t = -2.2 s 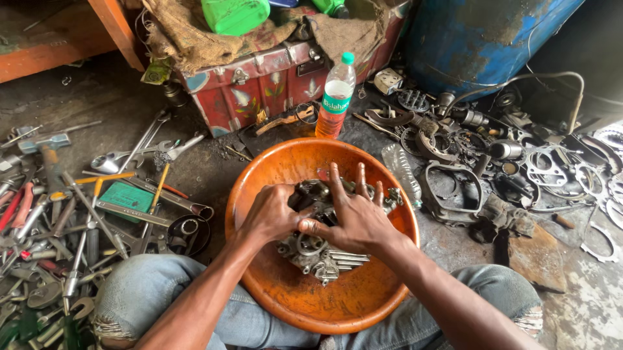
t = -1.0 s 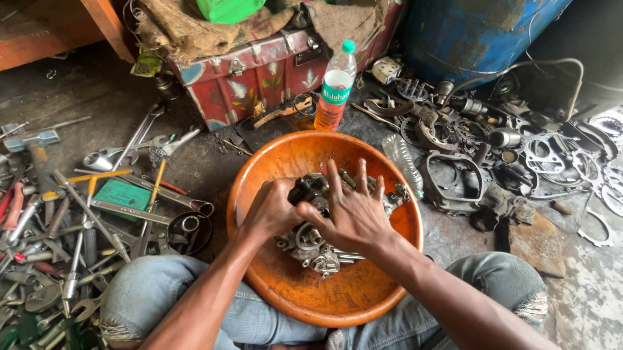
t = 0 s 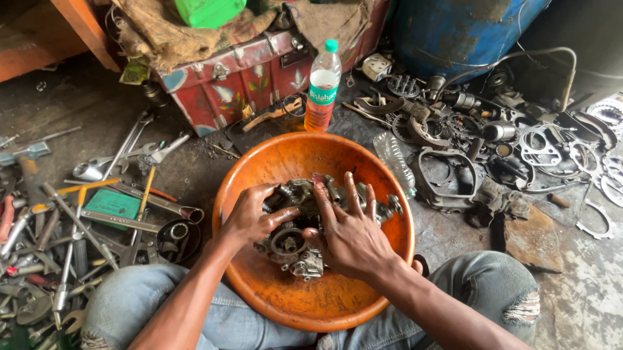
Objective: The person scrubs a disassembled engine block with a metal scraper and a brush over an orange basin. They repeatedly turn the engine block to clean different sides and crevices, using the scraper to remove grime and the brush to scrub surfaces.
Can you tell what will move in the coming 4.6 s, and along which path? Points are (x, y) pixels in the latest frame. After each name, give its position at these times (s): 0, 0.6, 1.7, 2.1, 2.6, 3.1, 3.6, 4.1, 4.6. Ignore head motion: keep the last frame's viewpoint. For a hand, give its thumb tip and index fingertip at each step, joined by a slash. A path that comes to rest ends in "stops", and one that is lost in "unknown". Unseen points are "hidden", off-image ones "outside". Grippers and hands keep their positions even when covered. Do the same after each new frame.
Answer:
metal engine block: (311, 222) (312, 226) (299, 235) (298, 236) (296, 234) (297, 232) (300, 228) stops
left hand: (295, 212)/(292, 189) (296, 220)/(291, 187) (302, 224)/(295, 202) (314, 229)/(297, 209) (313, 227)/(286, 212) (300, 223)/(283, 209) (285, 217)/(275, 197) (288, 215)/(266, 220) (289, 218)/(282, 213)
right hand: (304, 232)/(322, 183) (348, 247)/(318, 213) (329, 218)/(314, 173) (317, 251)/(315, 178) (315, 244)/(318, 177) (311, 237)/(305, 201) (310, 230)/(297, 198) (307, 219)/(291, 190) (313, 219)/(294, 192)

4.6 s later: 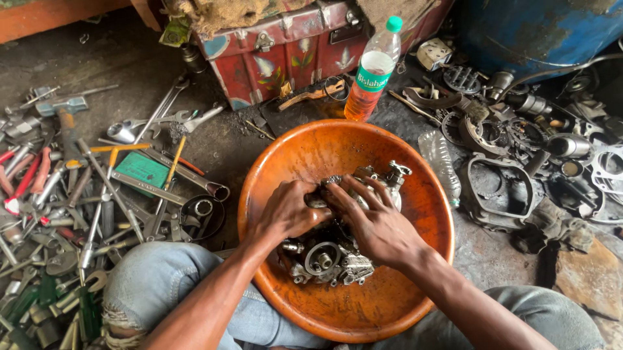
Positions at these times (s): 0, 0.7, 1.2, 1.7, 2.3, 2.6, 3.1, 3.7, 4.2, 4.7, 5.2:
metal engine block: (336, 224) (348, 225) (332, 210) (339, 211) (334, 207) (324, 207) (316, 208) (324, 196) (332, 206) (334, 202) (329, 207)
small grimy scrub brush: hidden hidden hidden hidden (407, 215) (351, 158) (342, 157) (356, 137) (374, 167) (361, 198) (366, 175)
red narrow blade tool: hidden (437, 195) (401, 236) (374, 266) stops
left hand: (327, 212)/(319, 204) (335, 215)/(312, 208) (320, 194)/(298, 195) (329, 203)/(308, 193) (340, 194)/(307, 185) (325, 194)/(311, 180) (333, 183)/(321, 167) (337, 197)/(313, 171) (319, 212)/(323, 167) (334, 206)/(323, 181) (333, 204)/(322, 174)
right hand: (354, 217)/(336, 184) (432, 200)/(434, 189) (378, 258)/(379, 254) (375, 220)/(380, 208) (395, 226)/(397, 218) (345, 164)/(354, 157) (345, 159)/(353, 158) (349, 142)/(359, 142) (373, 168)/(377, 166) (358, 197)/(363, 208) (363, 172)/(364, 184)

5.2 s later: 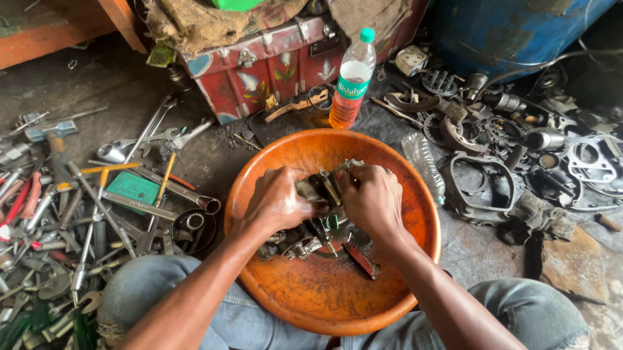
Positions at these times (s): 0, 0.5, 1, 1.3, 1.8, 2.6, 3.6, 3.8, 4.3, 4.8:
metal engine block: (313, 209) (307, 205) (314, 207) (316, 210) (314, 214) (325, 225) (316, 232) (312, 233) (318, 246) (315, 246)
small grimy scrub brush: (345, 177) (354, 230) hidden hidden hidden hidden (359, 239) stops
red narrow blade tool: (359, 260) (359, 260) (366, 250) (369, 246) (373, 239) (368, 260) stops
left hand: (317, 206)/(305, 179) (307, 206)/(279, 179) (306, 201)/(289, 182) (309, 202)/(293, 183) (305, 211)/(304, 193) (338, 212)/(299, 227) (325, 173)/(304, 194) (322, 172)/(303, 195) (335, 182)/(310, 225) (346, 185)/(308, 216)
right hand: (340, 173)/(343, 185) (358, 230)/(364, 236) (352, 265)/(360, 244) (380, 231)/(376, 226) (373, 230)/(371, 228) (359, 217)/(361, 206) (359, 174)/(358, 172) (349, 179)/(346, 177) (347, 181)/(344, 186) (351, 183)/(349, 188)

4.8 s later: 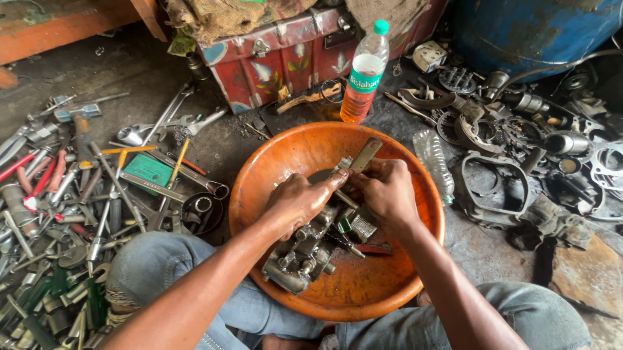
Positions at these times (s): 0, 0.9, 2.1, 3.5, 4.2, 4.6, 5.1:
metal engine block: (311, 233) (321, 221) (316, 213) (312, 214) (288, 221) (289, 228) (302, 230)
flat metal scraper: (363, 159) (354, 172) hidden hidden (356, 173) (347, 179) (357, 178)
left hand: (346, 174)/(308, 203) (336, 155)/(319, 196) (326, 141)/(321, 178) (314, 143)/(304, 173) (314, 175)/(314, 178) (320, 179)/(304, 194) (329, 184)/(305, 213)
right hand: (351, 173)/(350, 178) (346, 179)/(347, 179) (339, 173)/(351, 180) (331, 178)/(328, 173) (348, 167)/(352, 189) (332, 178)/(339, 198) (343, 179)/(351, 199)

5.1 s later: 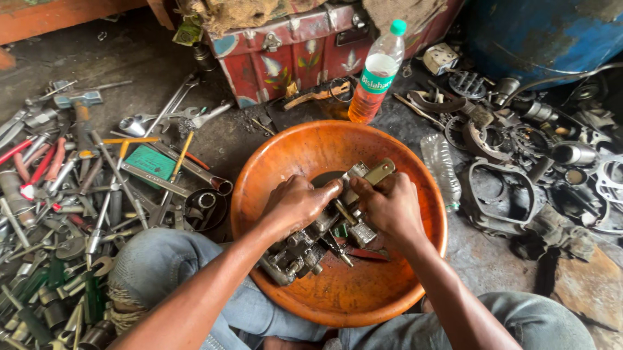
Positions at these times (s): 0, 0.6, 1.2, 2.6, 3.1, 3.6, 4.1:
metal engine block: (310, 231) (322, 221) (331, 215) (339, 213) (326, 206) (339, 198) (338, 197)
flat metal scraper: (369, 180) (361, 201) (377, 187) (401, 167) (385, 157) (402, 133) (394, 116)
left hand: (339, 185)/(313, 214) (336, 169)/(314, 208) (345, 153)/(331, 192) (357, 146)/(344, 174) (349, 126)/(350, 148) (370, 127)/(349, 130) (358, 130)/(331, 126)
right hand: (354, 180)/(361, 202) (348, 200)/(342, 195) (361, 184)/(359, 181) (384, 173)/(382, 175) (372, 162)/(367, 168) (376, 143)/(372, 147) (365, 133)/(365, 139)

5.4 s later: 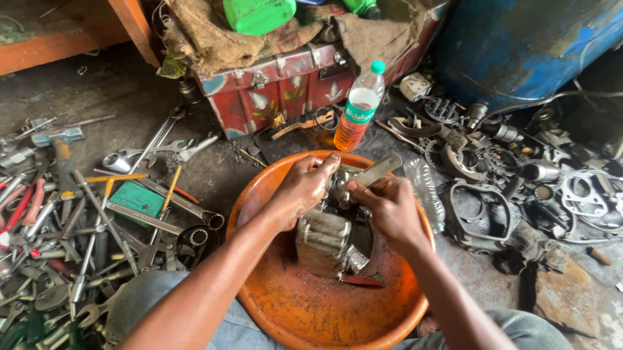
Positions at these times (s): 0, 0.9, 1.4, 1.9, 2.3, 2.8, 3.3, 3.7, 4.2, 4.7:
metal engine block: (328, 224) (317, 223) (312, 221) (313, 222) (313, 218) (310, 220) (316, 221) (316, 221) (320, 225) (327, 227)
flat metal scraper: (372, 173) (354, 183) (348, 179) (350, 182) (366, 205) (347, 216) (358, 223) (353, 241) (347, 219) (345, 220)
left hand: (338, 158)/(329, 176) (316, 162)/(305, 188) (308, 158)/(295, 187) (305, 157)/(297, 186) (300, 155)/(294, 188) (309, 158)/(294, 187) (319, 159)/(309, 187) (322, 164)/(306, 192) (326, 159)/(310, 171) (337, 166)/(325, 173)
right hand: (353, 181)/(350, 190) (343, 204)/(349, 210) (338, 199)/(349, 207) (339, 202)/(343, 207) (344, 206)/(341, 204) (328, 215)/(327, 212) (341, 217)/(341, 213) (336, 227)/(333, 222) (331, 214)/(331, 212) (347, 222)/(338, 214)

